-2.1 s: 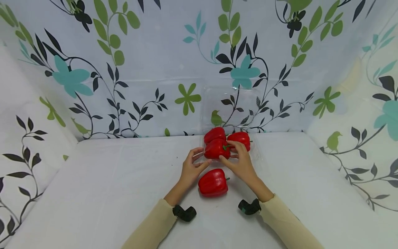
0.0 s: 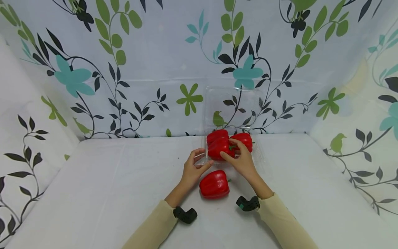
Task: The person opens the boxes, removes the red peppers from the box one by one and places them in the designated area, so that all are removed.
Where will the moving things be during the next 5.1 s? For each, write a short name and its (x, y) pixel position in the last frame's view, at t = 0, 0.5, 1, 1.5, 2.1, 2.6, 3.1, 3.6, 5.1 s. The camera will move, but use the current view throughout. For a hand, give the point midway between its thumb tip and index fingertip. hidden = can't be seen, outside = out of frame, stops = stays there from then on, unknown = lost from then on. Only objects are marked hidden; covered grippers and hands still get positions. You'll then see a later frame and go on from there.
red bell pepper: (221, 150) (221, 150) (222, 149) (225, 148) (229, 149) (232, 149) (234, 153) (236, 154) (244, 160)
right hand: (222, 147) (223, 146) (225, 144) (229, 144) (233, 143) (236, 142) (238, 144) (240, 146) (247, 150)

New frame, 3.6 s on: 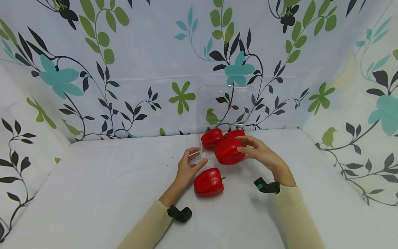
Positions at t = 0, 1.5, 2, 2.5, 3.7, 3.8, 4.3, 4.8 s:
red bell pepper: (230, 151) (237, 157) (238, 158) (239, 158) (242, 161) (242, 163) (243, 169) (241, 181)
right hand: (233, 143) (240, 147) (241, 149) (242, 150) (247, 155) (248, 156) (248, 163) (245, 172)

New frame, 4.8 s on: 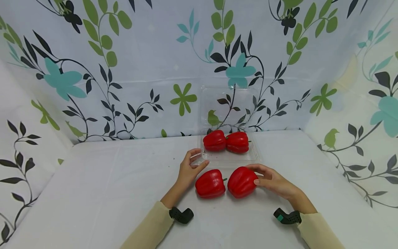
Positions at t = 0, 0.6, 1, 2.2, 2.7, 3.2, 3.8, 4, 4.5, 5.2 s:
right hand: (246, 173) (246, 173) (246, 172) (252, 170) (256, 168) (258, 167) (260, 164) (260, 163) (262, 160) (260, 154)

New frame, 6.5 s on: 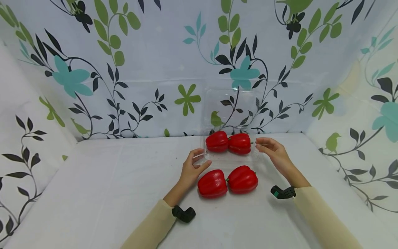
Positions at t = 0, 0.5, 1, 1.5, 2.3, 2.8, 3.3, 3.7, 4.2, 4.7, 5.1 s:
right hand: (253, 142) (249, 139) (244, 138) (241, 139) (239, 141) (239, 142) (240, 144) (241, 145) (242, 145) (243, 143) (245, 142)

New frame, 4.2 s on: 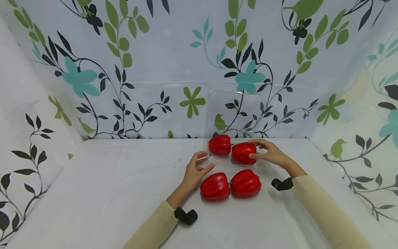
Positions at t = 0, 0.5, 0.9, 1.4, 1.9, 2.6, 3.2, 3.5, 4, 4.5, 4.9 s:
red bell pepper: (244, 154) (244, 152) (246, 152) (247, 152) (245, 153) (243, 154) (241, 155) (240, 157) (237, 160) (235, 164) (233, 168)
right hand: (245, 149) (246, 147) (248, 146) (250, 146) (249, 147) (247, 148) (245, 149) (243, 150) (242, 153) (240, 157) (238, 160)

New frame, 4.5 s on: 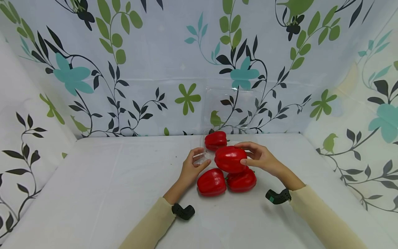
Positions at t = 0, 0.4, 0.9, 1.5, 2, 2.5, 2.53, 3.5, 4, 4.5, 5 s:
red bell pepper: (231, 160) (229, 163) (227, 168) (224, 179) (222, 190) (220, 199) (219, 200) (209, 215) (208, 219) (208, 220) (209, 223)
right hand: (236, 153) (234, 156) (231, 161) (229, 172) (227, 181) (224, 190) (223, 190) (214, 206) (212, 211) (213, 214) (213, 215)

